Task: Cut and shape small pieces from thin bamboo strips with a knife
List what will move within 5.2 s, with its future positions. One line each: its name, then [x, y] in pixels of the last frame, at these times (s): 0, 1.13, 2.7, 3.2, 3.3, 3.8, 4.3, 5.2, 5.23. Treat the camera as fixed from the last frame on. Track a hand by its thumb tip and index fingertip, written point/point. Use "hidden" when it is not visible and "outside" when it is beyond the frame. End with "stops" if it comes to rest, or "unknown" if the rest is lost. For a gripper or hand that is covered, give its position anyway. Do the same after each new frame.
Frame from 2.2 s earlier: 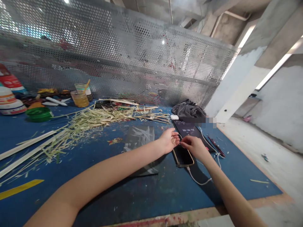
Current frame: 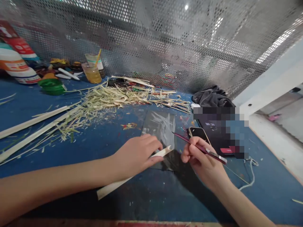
flat pale bamboo strip: [133, 174] [168, 160] [168, 161] [168, 160] stops
purple craft knife: [199, 148] [188, 164] hidden [180, 171] [180, 171] [181, 171] [226, 140] [192, 165] [191, 165]
left hand: [160, 160]/[160, 155] [164, 179]/[168, 160] [160, 177]/[169, 158] [159, 180]/[167, 161] [163, 182]/[167, 161] [162, 183]/[167, 160] [162, 180]/[168, 158] [165, 179]/[169, 159] [165, 178]/[169, 159]
right hand: [194, 145]/[193, 143] [178, 156]/[176, 152] unknown

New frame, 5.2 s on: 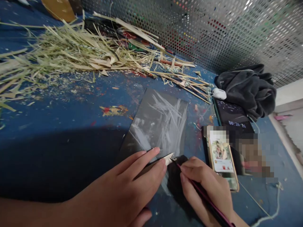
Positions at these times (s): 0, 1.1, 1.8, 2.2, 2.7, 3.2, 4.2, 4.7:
flat pale bamboo strip: [167, 160] [169, 161] [169, 161] [169, 162] [169, 162] [170, 162] [170, 163] [170, 167]
purple craft knife: [204, 194] [205, 195] [192, 199] [199, 194] [194, 195] [186, 171] [182, 174] [177, 176]
left hand: [158, 209]/[169, 175] [157, 208]/[169, 175] [156, 211]/[169, 177] [156, 208]/[169, 175] [156, 209]/[169, 175] [152, 209]/[168, 177] [153, 207]/[168, 177] [157, 211]/[169, 179]
right hand: [184, 176]/[181, 181] [191, 185]/[188, 186] [180, 183]/[175, 189] [192, 189]/[188, 191] [180, 181]/[176, 187] [192, 183]/[186, 190] [190, 188]/[183, 195] [181, 185]/[173, 196]

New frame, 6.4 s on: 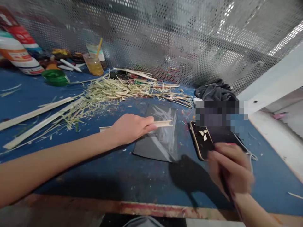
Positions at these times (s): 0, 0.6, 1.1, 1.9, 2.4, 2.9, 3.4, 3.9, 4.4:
flat pale bamboo strip: [142, 126] [162, 150] [167, 151] [174, 157] [174, 158] [177, 158] [177, 161] [179, 169] [179, 179]
left hand: [158, 130]/[148, 130] [169, 157]/[156, 148] [170, 171]/[164, 143] [183, 159]/[167, 142] [182, 157]/[167, 142] [185, 159]/[169, 144] [186, 160]/[170, 148] [189, 165]/[171, 154] [190, 178]/[172, 163]

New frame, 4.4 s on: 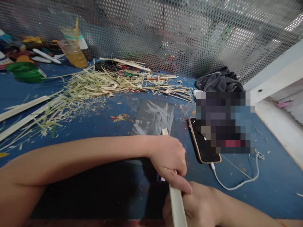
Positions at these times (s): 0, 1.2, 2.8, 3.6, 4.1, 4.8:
flat pale bamboo strip: [175, 191] [185, 201] hidden [105, 34] hidden hidden
left hand: [187, 192]/[167, 172] [217, 190]/[170, 162] unknown

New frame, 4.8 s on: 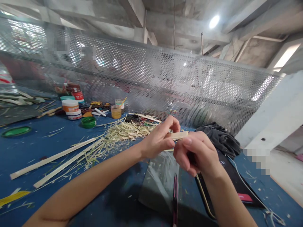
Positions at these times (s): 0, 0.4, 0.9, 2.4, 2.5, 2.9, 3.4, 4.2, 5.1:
flat pale bamboo strip: [176, 136] [185, 136] [171, 131] [110, 113] [112, 112] [141, 124] [162, 138] [161, 138] [184, 135]
left hand: [176, 144]/[180, 136] [179, 138]/[204, 130] [174, 129]/[198, 129] [105, 91]/[110, 93] [104, 89]/[105, 95] [144, 99]/[147, 108] [172, 120]/[172, 118] [174, 117]/[179, 119] [185, 136]/[193, 136]
right hand: [179, 139]/[183, 173] [187, 135]/[191, 171] unknown

